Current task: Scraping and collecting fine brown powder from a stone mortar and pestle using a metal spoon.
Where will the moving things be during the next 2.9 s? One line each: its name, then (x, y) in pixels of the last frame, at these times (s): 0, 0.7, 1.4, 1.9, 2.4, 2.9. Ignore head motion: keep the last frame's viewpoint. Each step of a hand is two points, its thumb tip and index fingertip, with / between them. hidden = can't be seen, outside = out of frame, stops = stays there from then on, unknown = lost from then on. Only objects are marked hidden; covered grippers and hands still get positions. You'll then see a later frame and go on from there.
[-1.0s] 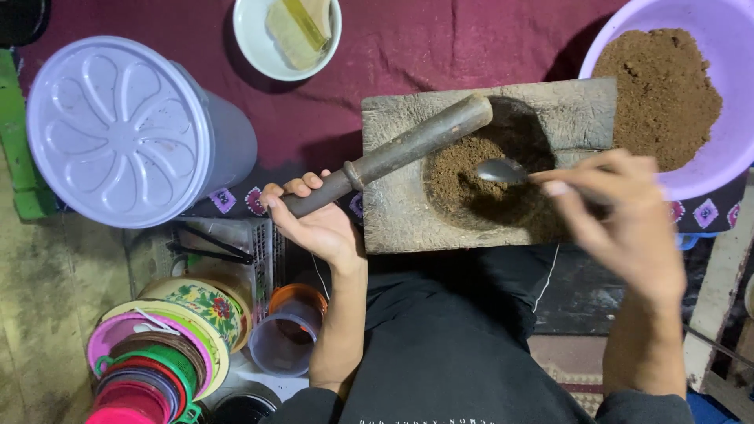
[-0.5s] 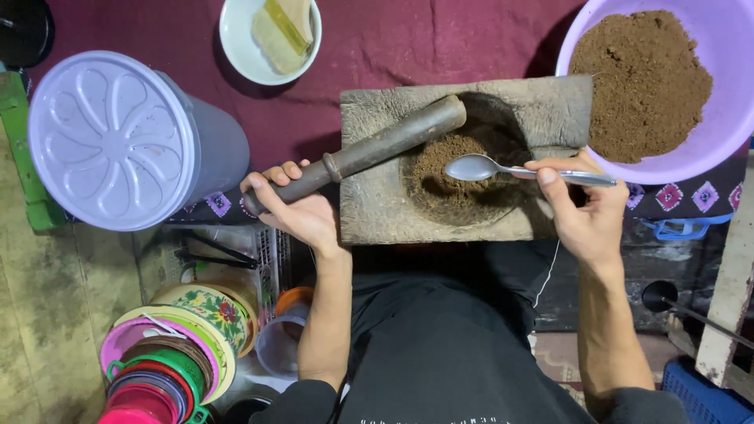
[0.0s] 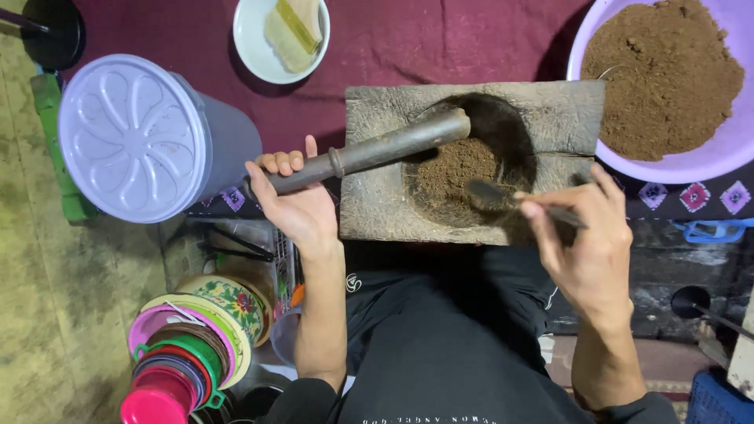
metal spoon: (525, 203) (488, 210) (452, 218) (507, 193) (497, 204) (549, 193)
left hand: (247, 166)/(274, 175) (257, 167)/(278, 186) (263, 171)/(277, 181) (268, 170)/(278, 179) stops
right hand: (526, 207)/(540, 201) (493, 217)/(493, 212) (455, 234)/(463, 230) (514, 210)/(516, 197) (506, 209)/(516, 214) (549, 201)/(565, 194)

